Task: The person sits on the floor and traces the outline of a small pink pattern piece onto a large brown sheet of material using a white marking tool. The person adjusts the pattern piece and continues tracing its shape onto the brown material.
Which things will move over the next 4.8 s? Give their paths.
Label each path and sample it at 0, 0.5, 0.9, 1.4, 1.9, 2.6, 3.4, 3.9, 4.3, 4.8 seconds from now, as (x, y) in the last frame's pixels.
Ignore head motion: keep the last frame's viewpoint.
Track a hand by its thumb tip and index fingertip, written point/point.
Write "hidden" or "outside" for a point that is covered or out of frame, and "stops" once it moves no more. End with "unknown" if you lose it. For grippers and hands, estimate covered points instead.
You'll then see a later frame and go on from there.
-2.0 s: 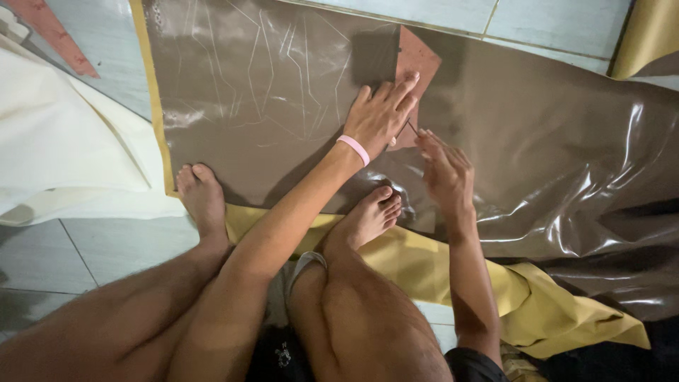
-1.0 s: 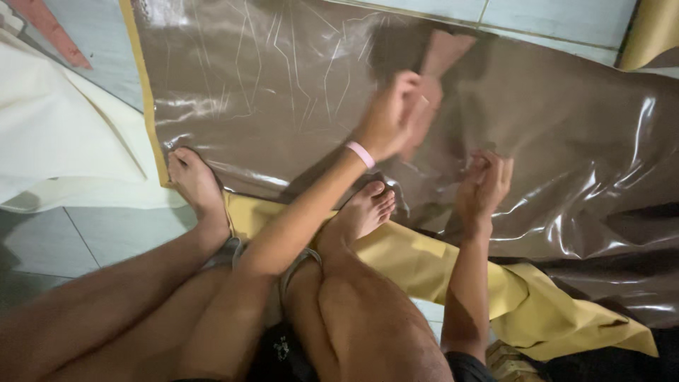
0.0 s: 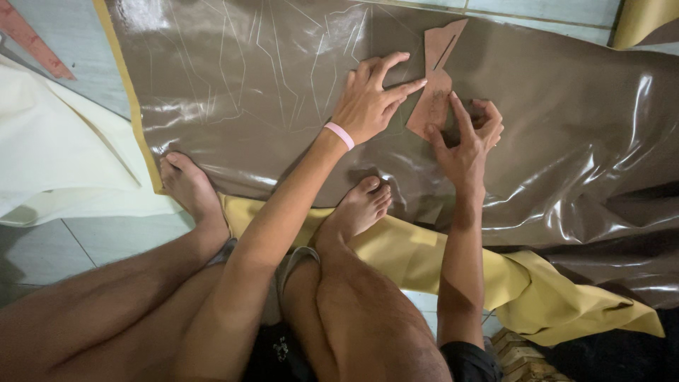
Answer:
pink bow-tie-shaped pattern piece: (437, 81) (437, 79) (437, 81) (437, 81) (438, 79) (425, 68) (416, 68) (427, 81) (422, 82) (421, 85)
thin marking pen: hidden hidden hidden hidden hidden hidden (429, 35) (419, 82) (412, 112) (406, 143)
left hand: (400, 101)/(425, 83) (397, 101)/(424, 81) (397, 101)/(423, 82) (396, 101)/(423, 82) (413, 110)/(427, 80) (415, 131)/(429, 123) (418, 115)/(423, 93) (415, 108)/(414, 96) (402, 111)/(406, 104) (399, 113)/(404, 106)
right hand: (427, 132)/(452, 100) (427, 130)/(452, 97) (426, 132)/(450, 98) (426, 131)/(451, 98) (426, 131)/(450, 98) (415, 133)/(395, 119) (461, 44)/(442, 36) (470, 71)/(454, 62) (440, 163)/(434, 150) (419, 160)/(411, 150)

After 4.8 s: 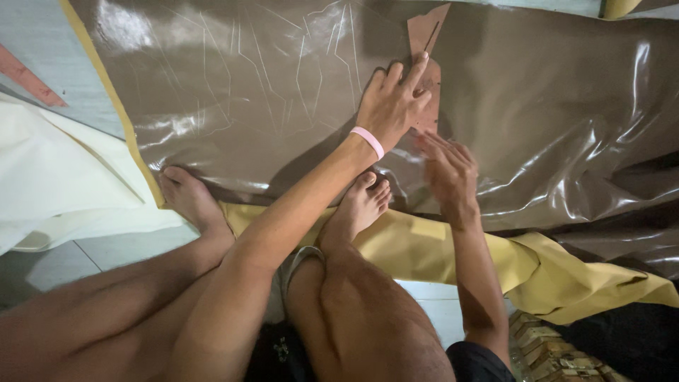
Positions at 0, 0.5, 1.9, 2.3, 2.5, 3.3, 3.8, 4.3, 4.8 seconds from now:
pink bow-tie-shaped pattern piece: (431, 71) (431, 61) (474, 76) (470, 69) (470, 68) (467, 68) (470, 59) (453, 69) (450, 62)
thin marking pen: (418, 133) hidden hidden hidden hidden hidden hidden (434, 139) (437, 88)
left hand: (408, 102)/(413, 95) (412, 101)/(418, 85) (433, 107)/(450, 71) (433, 106)/(452, 65) (432, 106)/(452, 65) (431, 106)/(449, 65) (461, 107)/(474, 71) (450, 118)/(466, 83) (460, 113)/(472, 77)
right hand: (432, 150)/(424, 139) (471, 80)/(465, 67) (472, 133)/(492, 90) (460, 133)/(483, 87) (458, 132)/(482, 87) (456, 131)/(479, 86) (466, 126)/(484, 84) (457, 146)/(443, 135) (458, 124)/(444, 116)

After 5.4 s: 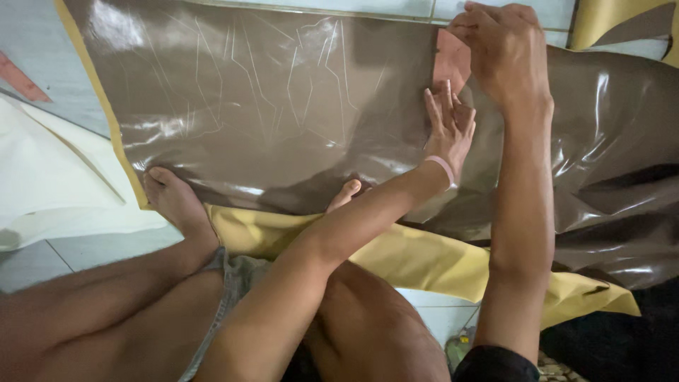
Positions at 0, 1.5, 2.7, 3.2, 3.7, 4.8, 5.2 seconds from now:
pink bow-tie-shaped pattern piece: (450, 72) (472, 97) (444, 82) (379, 114) (407, 32) outside outside
narrow tapered pink pattern piece: (19, 80) (19, 80) (19, 80) (19, 80) (37, 37) (619, 150) (619, 150)
thin marking pen: (448, 28) (468, 167) hidden hidden hidden hidden hidden
left hand: (456, 140)/(462, 107) (447, 151)/(464, 129) (432, 119)/(451, 105) (399, 41)/(389, 25) (87, 55)/(55, 56) (469, 122)/(494, 95) (451, 129)/(469, 102)
right hand: (475, 38)/(464, 34) (486, 181)/(481, 174) (501, 195)/(502, 187) (419, 215)/(421, 210) (370, 100)/(370, 66) (454, 245)/(478, 239) (477, 237)/(499, 229)

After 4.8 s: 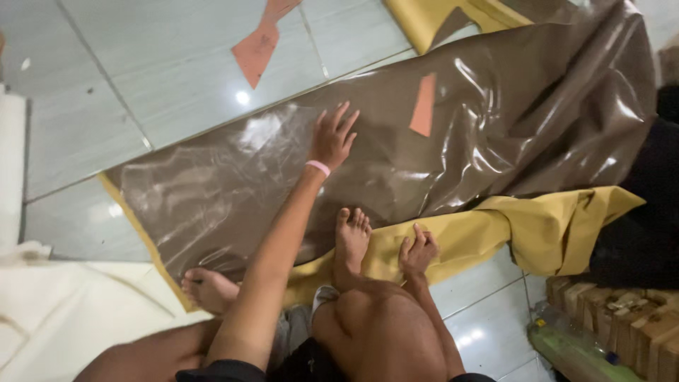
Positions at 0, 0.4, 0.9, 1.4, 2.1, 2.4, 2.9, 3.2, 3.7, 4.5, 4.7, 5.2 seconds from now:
narrow tapered pink pattern piece: (424, 105) (424, 105) (424, 105) (424, 105) (424, 105) (387, 104) (339, 108) (328, 109) (326, 106) (332, 99) (334, 97) (336, 91)
large glossy brown sheet with yellow backing: (393, 159) (393, 159) (405, 157) (404, 156) (406, 142) (358, 158) stops
left hand: (354, 134)/(356, 109) (348, 145)/(346, 121) (342, 110)/(335, 103) (382, 82)/(372, 74) (346, 93)/(335, 81) (323, 122)/(303, 105) (336, 126)/(331, 113) (335, 131)/(326, 111) (335, 130)/(327, 109) (352, 119)/(344, 91) (353, 120)/(352, 97) (355, 118)/(355, 109)
right hand: (405, 232)/(418, 217) (420, 216)/(431, 201) (442, 217)/(447, 205) (583, 30)/(619, 17) (472, 73)/(493, 39) (392, 130)/(398, 93) (359, 131)/(354, 101) (352, 128)/(345, 100) (350, 126)/(345, 97) (379, 59)/(376, 37) (360, 104)/(341, 98) (347, 101)/(341, 103)

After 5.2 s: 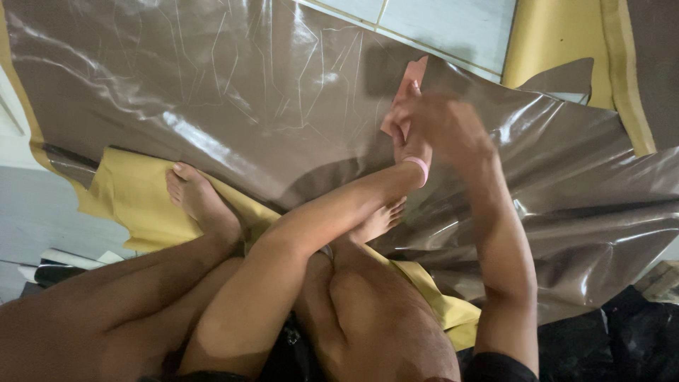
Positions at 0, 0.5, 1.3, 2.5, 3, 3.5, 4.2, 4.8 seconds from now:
narrow tapered pink pattern piece: (405, 89) (408, 82) (398, 104) (423, 101) (422, 93) (420, 93) (412, 94) (410, 94)
thin marking pen: hidden (437, 56) (381, 144) hidden hidden hidden hidden hidden
left hand: (392, 124)/(398, 116) (410, 115)/(411, 95) (380, 123)/(393, 103) (398, 118)/(411, 91) (394, 115)/(410, 92) (395, 119)/(410, 92) (399, 134)/(416, 107) (401, 132)/(406, 125)
right hand: (412, 111)/(406, 107) (465, 73)/(444, 60) (399, 170)/(392, 154) (406, 139)/(445, 98) (407, 129)/(441, 88) (407, 129)/(439, 88) (445, 114)/(439, 96) (413, 129)/(406, 127)

